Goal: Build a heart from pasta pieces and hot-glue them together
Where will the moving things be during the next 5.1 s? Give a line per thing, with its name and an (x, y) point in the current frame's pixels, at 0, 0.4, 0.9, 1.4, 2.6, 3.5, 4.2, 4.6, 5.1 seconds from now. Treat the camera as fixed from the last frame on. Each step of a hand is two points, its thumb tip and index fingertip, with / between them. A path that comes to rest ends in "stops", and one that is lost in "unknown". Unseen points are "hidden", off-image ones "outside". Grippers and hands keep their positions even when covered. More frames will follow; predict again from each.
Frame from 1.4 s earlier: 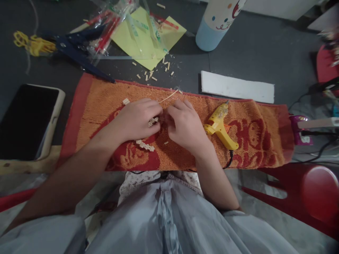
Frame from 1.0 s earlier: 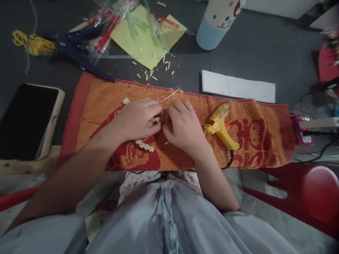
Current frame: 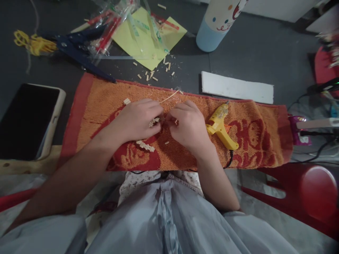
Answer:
yellow hot glue gun: (219, 123) (219, 123) (219, 123) (219, 123) (219, 123) (219, 123) (246, 117) (248, 130) (201, 136)
short strip of glued pasta: (176, 123) (175, 126) (174, 121) (173, 117) hidden (177, 119) stops
right hand: (174, 120)/(168, 125) (168, 124)/(166, 126) (168, 122)/(166, 123) (171, 119)/(167, 126) (167, 122)/(166, 124) (192, 134)/(188, 133) (241, 126)/(234, 126) (237, 136)/(224, 137) (193, 140)/(188, 152)

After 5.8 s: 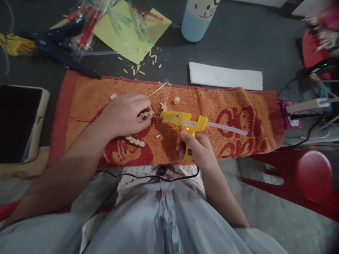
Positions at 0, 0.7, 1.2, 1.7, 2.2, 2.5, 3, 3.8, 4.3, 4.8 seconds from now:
yellow hot glue gun: (188, 125) (187, 125) (191, 125) (235, 108) (215, 112) stops
short strip of glued pasta: (164, 108) (164, 108) (164, 108) (164, 108) (164, 108) (162, 109) (157, 116) (156, 116) (156, 121) (156, 123)
right hand: (179, 130)/(179, 146) (179, 130)/(178, 145) (184, 131)/(179, 142) (220, 116)/(223, 117) (176, 119)/(180, 118) (163, 115)/(167, 116) (160, 121)/(162, 121) (160, 121)/(161, 121) (166, 121)/(157, 118) (163, 129)/(155, 118)

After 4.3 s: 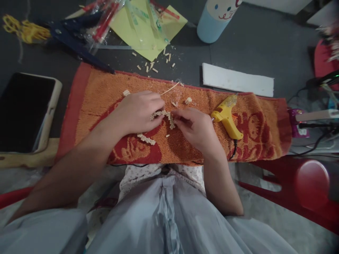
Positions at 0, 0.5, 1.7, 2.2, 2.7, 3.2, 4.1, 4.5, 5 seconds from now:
left hand: (162, 114)/(159, 114) (161, 114)/(159, 114) (161, 115)/(160, 115) (124, 111)/(135, 111) (119, 127)/(127, 115) (135, 125)/(140, 107) (162, 113)/(162, 113) stops
right hand: (177, 120)/(169, 117) (174, 128)/(166, 116) (172, 126)/(166, 119) (173, 129)/(165, 115) (172, 130)/(166, 116) (173, 129)/(164, 114) (173, 127)/(169, 124) (173, 128)/(170, 125) (177, 128)/(168, 119)

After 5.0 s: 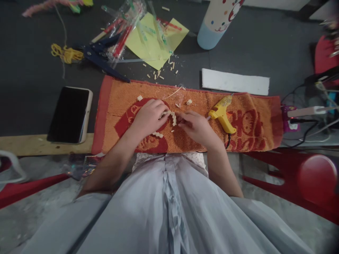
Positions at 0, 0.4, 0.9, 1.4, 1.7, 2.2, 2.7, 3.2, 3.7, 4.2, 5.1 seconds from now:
left hand: (167, 113)/(167, 112) (168, 112)/(167, 113) (168, 113)/(168, 114) (134, 114)/(139, 108) (137, 122)/(141, 115) (144, 124)/(147, 116) (144, 118)/(149, 112) (143, 114)/(151, 112) (141, 117)/(149, 115) (140, 122)/(148, 119) (150, 126)/(148, 118)

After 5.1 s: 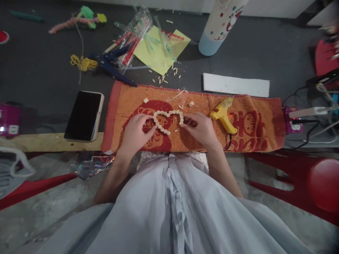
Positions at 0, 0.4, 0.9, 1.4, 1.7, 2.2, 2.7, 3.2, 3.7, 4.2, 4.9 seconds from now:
yellow hot glue gun: (223, 114) (223, 114) (223, 114) (223, 114) (223, 114) (223, 114) (222, 112) (228, 110) (268, 117) (215, 137) (198, 143)
left hand: (155, 125)/(153, 119) (155, 127)/(157, 122) (154, 127)/(157, 122) (153, 130)/(158, 125) (153, 130)/(158, 125) (153, 129)/(158, 125) (155, 125)/(160, 119) (169, 102)/(180, 101) (161, 93)/(174, 93) (160, 94)/(173, 95) (176, 118)/(184, 120)
right hand: (181, 125)/(180, 118) (183, 124)/(182, 122) (183, 124)/(182, 122) (184, 124)/(184, 124) (184, 125)/(184, 124) (180, 130)/(177, 132) (217, 123)/(226, 112) (224, 118)/(229, 114) (258, 119)/(250, 122) (209, 142)/(202, 145) (192, 148)/(188, 157)

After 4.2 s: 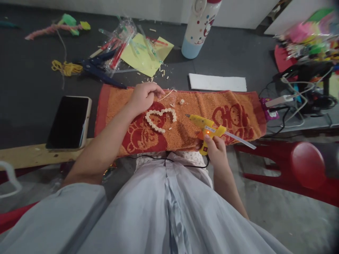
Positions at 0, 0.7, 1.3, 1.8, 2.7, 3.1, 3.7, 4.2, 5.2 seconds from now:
yellow hot glue gun: (208, 128) (193, 138) (192, 138) (192, 138) (192, 138) (192, 137) (214, 120) (208, 116) (208, 116)
small single pasta piece: (170, 128) (170, 128) (170, 128) (170, 128) (170, 128) (170, 128) (170, 128) (170, 128) (185, 126)
left hand: (151, 95)/(163, 95) (169, 117)/(177, 117) stops
right hand: (204, 134)/(197, 139) (188, 144)/(186, 154) (187, 144)/(185, 153) (186, 144)/(183, 152) (186, 145)/(185, 152) (186, 145)/(186, 152) (207, 129)/(213, 122) (179, 130)/(176, 132) (185, 126)/(185, 125)

